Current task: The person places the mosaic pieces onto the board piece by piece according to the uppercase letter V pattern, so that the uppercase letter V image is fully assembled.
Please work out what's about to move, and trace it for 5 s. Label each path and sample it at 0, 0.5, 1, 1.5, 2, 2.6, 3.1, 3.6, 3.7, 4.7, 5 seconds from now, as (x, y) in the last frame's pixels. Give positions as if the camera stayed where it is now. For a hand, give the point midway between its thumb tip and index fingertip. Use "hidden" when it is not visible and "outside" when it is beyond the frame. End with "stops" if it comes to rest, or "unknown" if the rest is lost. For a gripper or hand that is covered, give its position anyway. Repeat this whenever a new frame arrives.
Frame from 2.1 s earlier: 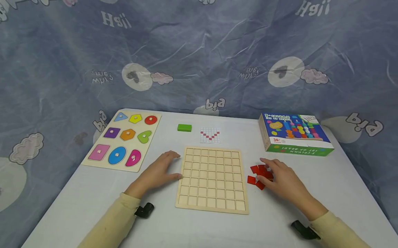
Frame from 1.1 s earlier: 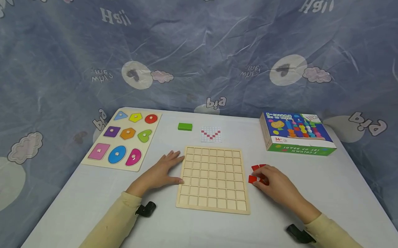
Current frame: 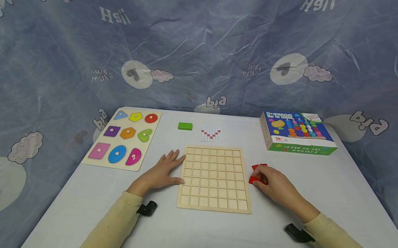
red square mosaic tile: (254, 180) (253, 179) (252, 178) (249, 177) (242, 177) (233, 179) (224, 184) (217, 189) (215, 190) stops
right hand: (257, 181) (257, 181) (257, 176) (254, 176) (247, 176) (238, 179) (228, 183) (221, 188) (220, 189) (218, 193) (217, 193)

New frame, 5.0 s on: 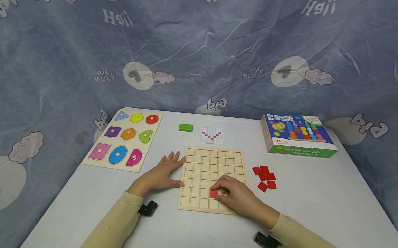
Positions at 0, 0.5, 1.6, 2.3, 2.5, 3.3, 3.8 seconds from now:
right hand: (217, 195) (217, 196) (221, 191) (234, 187) (240, 186) (265, 185) (265, 187)

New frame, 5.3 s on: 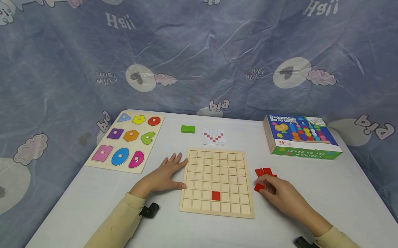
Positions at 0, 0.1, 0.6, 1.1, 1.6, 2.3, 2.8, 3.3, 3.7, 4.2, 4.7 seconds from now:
red square mosaic tile: (259, 187) (259, 187) (257, 183) (250, 182) (240, 182) (226, 183) (216, 184) (210, 185) stops
right hand: (263, 189) (263, 188) (262, 184) (255, 182) (246, 182) (230, 184) (221, 185) (214, 185) (212, 186) stops

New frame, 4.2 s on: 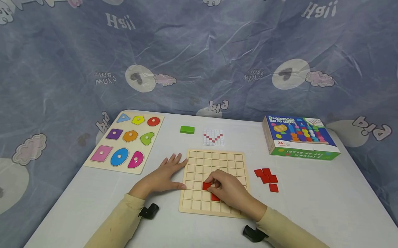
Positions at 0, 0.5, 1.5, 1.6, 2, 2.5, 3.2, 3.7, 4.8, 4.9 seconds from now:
right hand: (211, 187) (210, 186) (210, 185) (210, 185) (214, 185) (225, 187) (249, 187) (268, 185) (276, 188) (276, 188)

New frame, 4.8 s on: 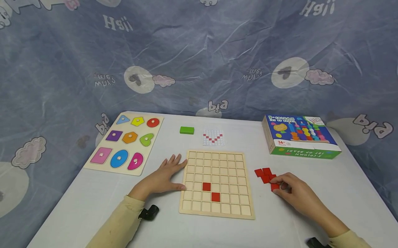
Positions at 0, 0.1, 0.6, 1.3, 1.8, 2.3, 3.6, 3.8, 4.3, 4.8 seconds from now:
red square mosaic tile: (275, 187) (275, 187) (275, 187) (276, 186) (273, 186) (269, 184) (249, 179) (246, 180) (239, 180) (232, 180)
right hand: (277, 188) (277, 188) (277, 189) (276, 189) (275, 187) (273, 184) (254, 180) (251, 180) (244, 180) (236, 180)

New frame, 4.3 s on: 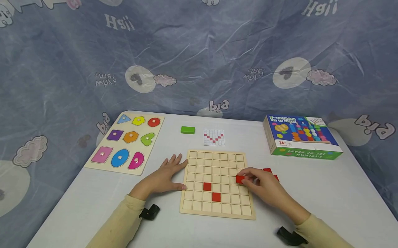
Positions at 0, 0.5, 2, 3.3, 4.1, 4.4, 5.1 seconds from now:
red square mosaic tile: (240, 180) (233, 180) (208, 176) (199, 177) stops
right hand: (245, 180) (237, 180) (211, 175) (204, 177) (202, 177) (202, 178) (206, 175)

